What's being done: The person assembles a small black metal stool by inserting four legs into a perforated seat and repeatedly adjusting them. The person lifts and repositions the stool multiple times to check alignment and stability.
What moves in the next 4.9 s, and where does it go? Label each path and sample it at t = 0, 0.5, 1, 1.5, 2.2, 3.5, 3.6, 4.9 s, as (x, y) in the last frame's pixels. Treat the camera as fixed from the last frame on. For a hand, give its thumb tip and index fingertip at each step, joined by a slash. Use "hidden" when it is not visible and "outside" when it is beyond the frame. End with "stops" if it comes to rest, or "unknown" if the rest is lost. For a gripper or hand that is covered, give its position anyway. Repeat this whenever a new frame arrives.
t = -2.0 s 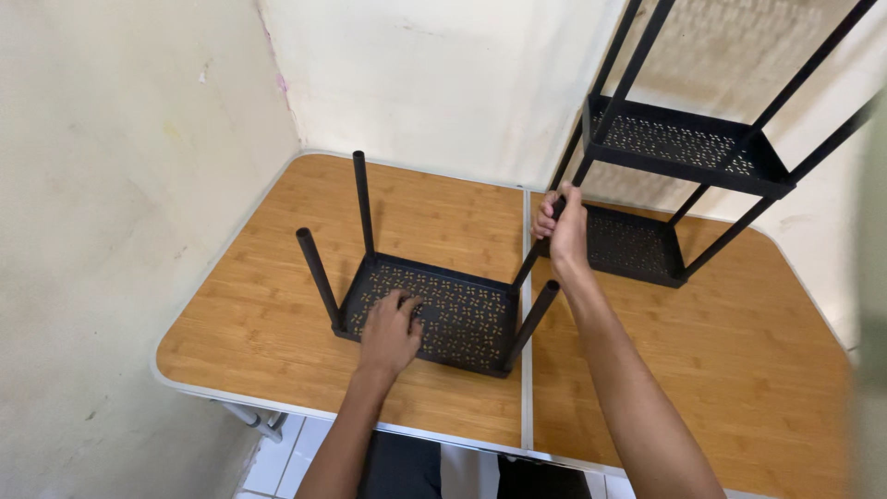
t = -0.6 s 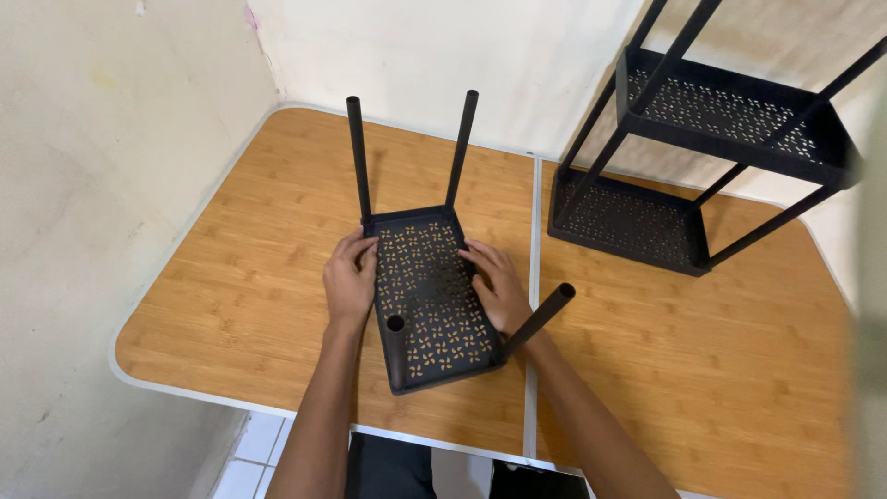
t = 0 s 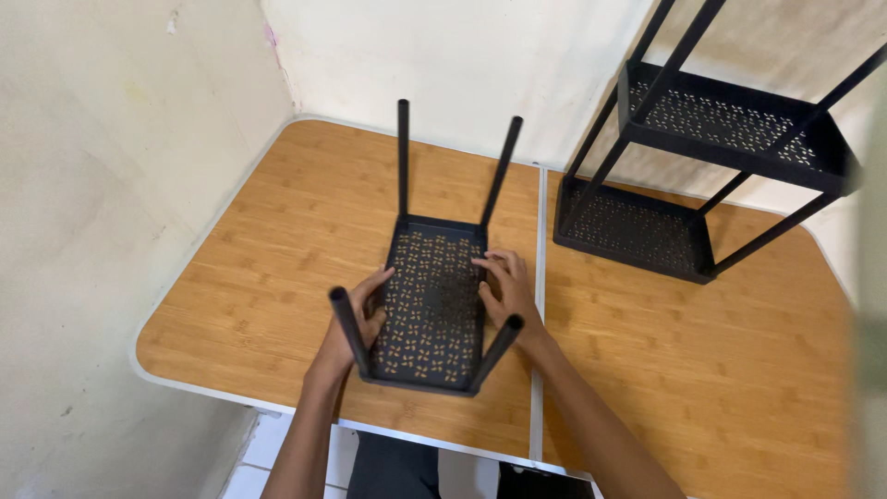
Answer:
black perforated stool with four legs: (431, 305) (416, 324) (413, 312) (425, 272) (434, 259) (436, 265) (437, 263) (444, 266)
left hand: (385, 311)/(393, 265) (378, 302)/(384, 271) (294, 252)/(304, 240) (299, 252)/(300, 235) (346, 221)/(352, 226) (326, 204)/(344, 238) (333, 211)/(348, 232) (356, 262)/(325, 265)
right hand: (479, 284)/(475, 259) (489, 301)/(468, 276) (474, 322)/(479, 279) (477, 300)/(499, 289) (520, 276)/(528, 253) (604, 189)/(585, 232) (604, 191)/(582, 231) (558, 231)/(555, 258)

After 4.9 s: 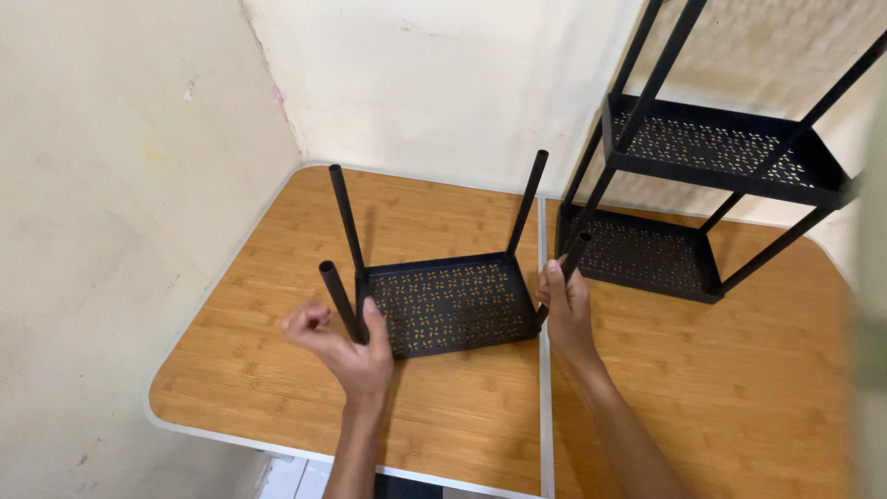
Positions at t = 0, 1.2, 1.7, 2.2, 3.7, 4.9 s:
left hand: (361, 306)/(332, 311) (462, 317)/(450, 284) stops
right hand: (553, 264)/(553, 290) (542, 263)/(557, 297) (538, 283)/(536, 314) (534, 284)/(539, 313) (578, 227)/(553, 247) (519, 287)/(526, 278)

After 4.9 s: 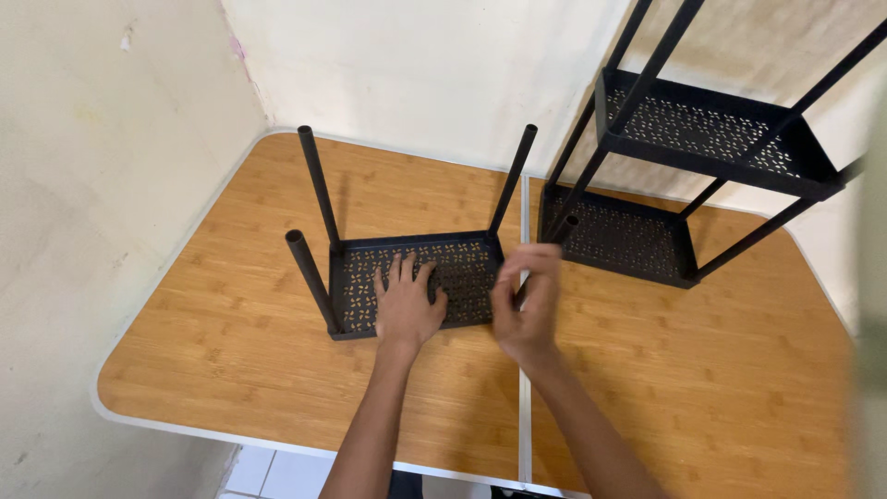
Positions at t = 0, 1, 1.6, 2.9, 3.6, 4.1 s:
left hand: (440, 293)/(429, 262) (296, 227)/(340, 252) (314, 236)/(340, 277) (305, 228)/(335, 272) (299, 218)/(308, 272) (292, 233)/(320, 278)
right hand: (502, 270)/(510, 261) (461, 297)/(455, 275) stops

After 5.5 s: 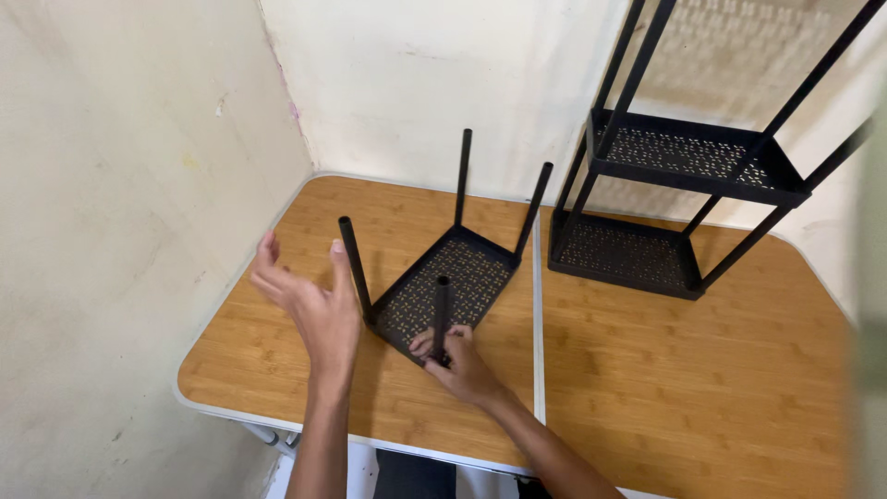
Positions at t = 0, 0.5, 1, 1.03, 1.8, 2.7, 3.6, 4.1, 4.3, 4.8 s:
black perforated stool with four legs: (446, 292) (449, 292) (453, 293) (453, 293) (459, 289) (456, 285) (451, 274) (447, 271) (440, 273) (435, 290)
left hand: (335, 246)/(269, 234) (409, 271)/(417, 289) (427, 277)/(420, 315) (429, 275)/(418, 313) (426, 264)/(429, 286) (427, 279)/(426, 311) (463, 334)/(460, 322) (516, 315)/(501, 308) (487, 303)/(490, 290) (440, 310)/(438, 285)
right hand: (423, 363)/(421, 354) (497, 301)/(504, 284) (509, 293)/(520, 321) (509, 293)/(519, 321) (506, 298)/(510, 322) (490, 312)/(494, 327) (492, 316)/(523, 278) (487, 336)/(488, 310) (491, 319)/(492, 316) (505, 301)/(506, 301)

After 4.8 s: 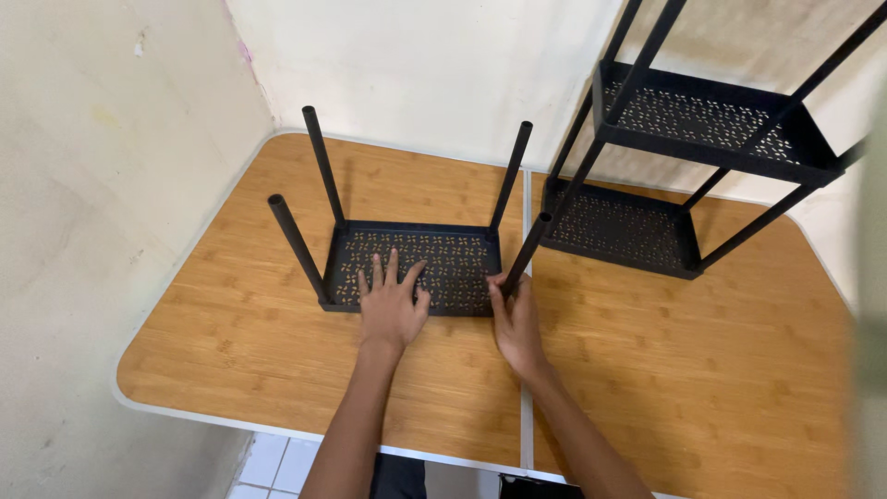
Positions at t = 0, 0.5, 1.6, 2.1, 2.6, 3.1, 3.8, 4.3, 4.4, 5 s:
right hand: (493, 283)/(495, 283) (489, 265)/(501, 296) (502, 234)/(521, 269) (532, 230)/(524, 227) (519, 204)/(530, 241) (525, 215)/(548, 255) (547, 220)/(541, 242) (548, 198)/(521, 215) (546, 201)/(520, 226) (552, 201)/(546, 239)

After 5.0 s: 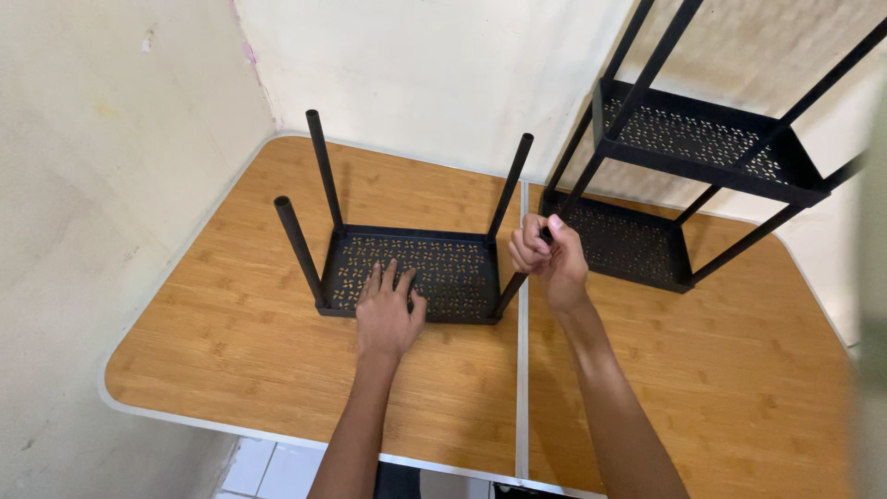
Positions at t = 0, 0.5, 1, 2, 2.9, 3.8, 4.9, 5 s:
right hand: (555, 216)/(548, 253) (546, 231)/(554, 258) (550, 226)/(532, 233) (546, 232)/(547, 247) (553, 224)/(553, 250) (556, 224)/(555, 250) (556, 220)/(537, 241) (557, 220)/(536, 237)

